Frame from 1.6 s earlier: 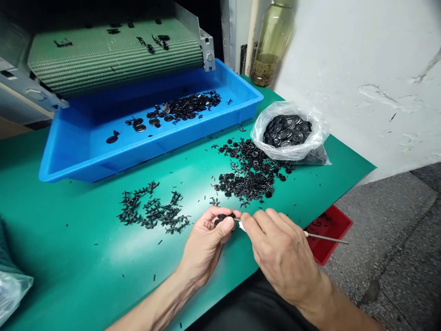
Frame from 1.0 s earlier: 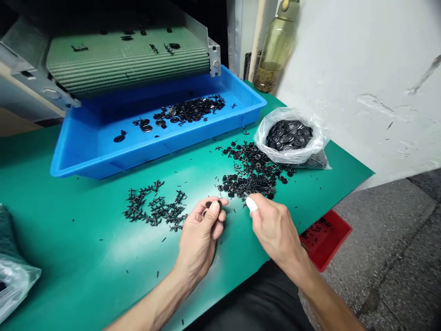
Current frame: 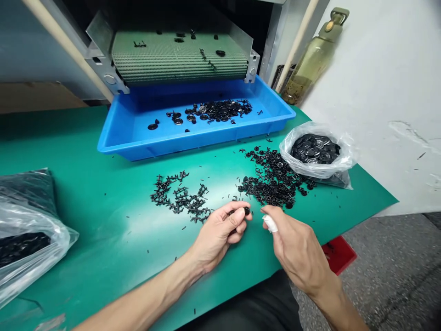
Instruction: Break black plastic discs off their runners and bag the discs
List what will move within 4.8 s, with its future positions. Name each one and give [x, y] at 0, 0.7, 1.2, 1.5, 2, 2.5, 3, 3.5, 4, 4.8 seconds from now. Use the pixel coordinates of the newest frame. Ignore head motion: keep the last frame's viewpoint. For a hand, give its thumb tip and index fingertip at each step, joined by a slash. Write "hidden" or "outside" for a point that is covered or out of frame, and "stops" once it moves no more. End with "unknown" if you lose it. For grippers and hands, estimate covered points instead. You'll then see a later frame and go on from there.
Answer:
thin metal trimming tool: [289, 232] [307, 227] [287, 233] [286, 217] [274, 220] [288, 223] [299, 218] [274, 223] [272, 203] [288, 228]
handful of black plastic discs: [241, 214] [244, 218] [238, 215] [232, 210] [238, 209] [242, 208] [240, 211] [232, 205] [228, 213] [237, 208]
left hand: [247, 211]/[250, 207] [251, 215]/[255, 215] [250, 212]/[250, 211] [237, 198]/[239, 200] [245, 201]/[249, 207] [246, 202]/[249, 208] [248, 205]/[249, 212] [233, 197]/[237, 208] [231, 192]/[234, 204] [245, 202]/[247, 200]
right hand: [276, 222]/[260, 212] [271, 222]/[260, 222] [263, 220]/[252, 221] [262, 200]/[254, 194] [258, 207]/[246, 201] [271, 216]/[258, 219] [269, 216]/[255, 211] [259, 205]/[249, 205] [256, 193]/[241, 188] [273, 215]/[253, 198]

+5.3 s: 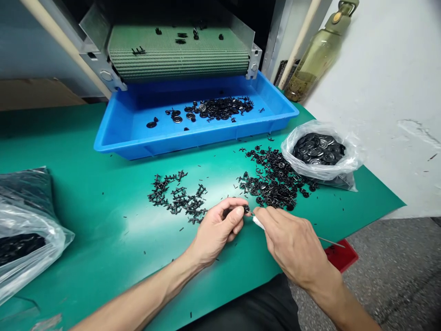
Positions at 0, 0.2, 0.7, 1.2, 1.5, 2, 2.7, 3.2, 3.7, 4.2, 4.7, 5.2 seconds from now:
thin metal trimming tool: [295, 231] [295, 230] [268, 227] [273, 222] [272, 222] [271, 224] [368, 237] [333, 218] [320, 234] [298, 241] [295, 233] [292, 242]
handful of black plastic discs: [236, 211] [235, 212] [229, 205] [132, 253] outside outside hidden hidden hidden hidden hidden hidden
handful of black plastic discs: hidden hidden hidden hidden hidden hidden hidden hidden hidden hidden [233, 205] [242, 218]
pile of black plastic runners: [178, 196] [178, 196] [178, 196] [178, 196] [178, 196] [178, 196] [178, 196] [171, 188] [176, 195] stops
left hand: [244, 207]/[246, 206] [244, 208]/[244, 205] [237, 200]/[235, 197] [135, 225]/[147, 232] outside outside [233, 225]/[249, 220] [212, 201]/[222, 198] [253, 192]/[263, 190] [246, 197]/[251, 197] [238, 203]/[241, 206] [243, 224]/[241, 212]
right hand: [269, 219]/[259, 227] [266, 219]/[255, 220] [258, 215]/[244, 208] [258, 215]/[249, 209] [259, 217]/[249, 209] [256, 220]/[247, 208] [368, 219]/[348, 217] [335, 208]/[322, 192] [301, 216]/[285, 210] [272, 228]/[254, 220] [279, 222]/[261, 206] [272, 234]/[253, 224]

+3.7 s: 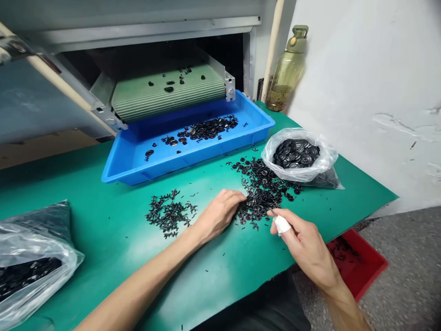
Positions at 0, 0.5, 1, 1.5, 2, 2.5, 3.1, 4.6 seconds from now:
thin metal trimming tool: [300, 237] [283, 247] [279, 239] [271, 247] [272, 248] [274, 246] [274, 243] [269, 245]
handful of black plastic discs: hidden hidden [218, 217] [225, 228] [227, 228] [225, 227] [226, 231] [226, 225]
left hand: [238, 202]/[249, 199] [231, 208]/[238, 207] [221, 214]/[226, 216] [225, 233]/[225, 222] [226, 232]/[229, 224] [224, 227]/[229, 223] [226, 226]/[232, 230] [224, 223]/[230, 220]
right hand: [280, 221]/[267, 217] [258, 236]/[242, 229] [265, 229]/[248, 215] [254, 241]/[237, 232] [255, 242]/[239, 232] [254, 237]/[240, 230] [248, 237]/[238, 238] [249, 239]/[240, 246]

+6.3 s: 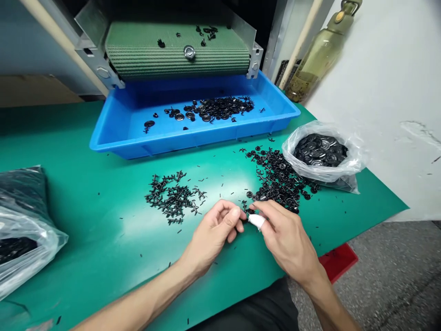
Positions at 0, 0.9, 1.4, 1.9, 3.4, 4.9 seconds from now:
thin metal trimming tool: [281, 230] [292, 242] [284, 224] [272, 219] [285, 230] [276, 235]
handful of black plastic discs: [233, 218] [241, 218] [233, 207] [229, 210] [238, 212] [236, 215]
left hand: [240, 208]/[243, 215] [244, 213]/[242, 212] [235, 204]/[235, 198] [239, 208]/[234, 207] [238, 205]/[244, 208] [242, 212]/[245, 211]
right hand: [263, 218]/[246, 210] [261, 227]/[250, 232] [263, 204]/[254, 198] [255, 210]/[242, 215] [264, 224]/[249, 225] [259, 221]/[241, 210]

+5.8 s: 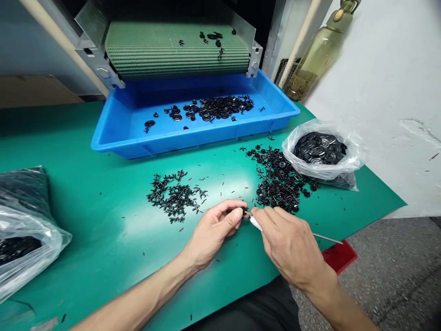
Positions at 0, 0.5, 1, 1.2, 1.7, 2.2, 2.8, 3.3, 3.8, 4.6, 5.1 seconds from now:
thin metal trimming tool: [294, 228] [277, 235] [295, 220] [295, 218] [283, 223] [287, 230] [297, 228] [296, 220] [297, 219] [293, 228] [285, 217]
handful of black plastic discs: [238, 212] [235, 213] [231, 212] [227, 212] [234, 215] [235, 213] [234, 211] [235, 217] [236, 218] [238, 220] [232, 212]
left hand: [242, 210]/[246, 207] [243, 211]/[243, 209] [234, 203]/[235, 204] [232, 199]/[232, 204] [241, 205]/[246, 213] [243, 209]/[246, 204] [243, 212]/[245, 205] [246, 217]/[250, 212] [249, 218]/[251, 217] [249, 218]/[252, 217] [241, 208]/[243, 209]
right hand: [264, 221]/[253, 222] [259, 221]/[245, 218] [272, 202]/[261, 192] [272, 202]/[261, 194] [265, 211]/[251, 199] [272, 223]/[251, 208] [270, 222]/[256, 220] [269, 216]/[256, 218] [267, 219]/[256, 217] [265, 224]/[252, 220] [264, 202]/[252, 192]

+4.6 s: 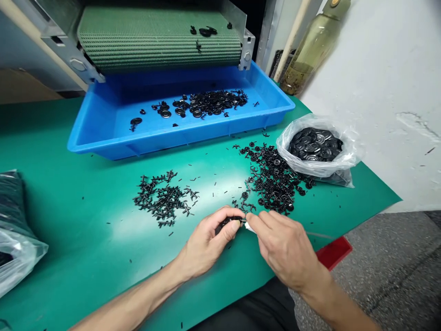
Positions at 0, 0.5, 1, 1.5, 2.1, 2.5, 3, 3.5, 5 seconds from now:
thin metal trimming tool: [287, 230] [279, 217] [265, 230] [283, 226] [285, 226] [262, 236] [295, 221] [273, 233] [294, 222]
handful of black plastic discs: [230, 222] [224, 215] [222, 214] [231, 215] [229, 219] [223, 215] [217, 214] [228, 216] [236, 224]
left hand: [241, 221]/[246, 219] [233, 211]/[236, 211] [232, 209]/[237, 208] [231, 208]/[238, 212] [236, 214]/[240, 217] [230, 208]/[231, 211] [222, 199]/[228, 201] [237, 213]/[241, 211] [241, 217]/[244, 226]
right hand: [259, 226]/[246, 222] [258, 203]/[246, 192] [251, 223]/[232, 215] [259, 222]/[245, 226] [258, 224]/[244, 222] [252, 221]/[238, 210] [271, 206]/[260, 200] [259, 225]/[240, 218] [262, 223]/[252, 226]

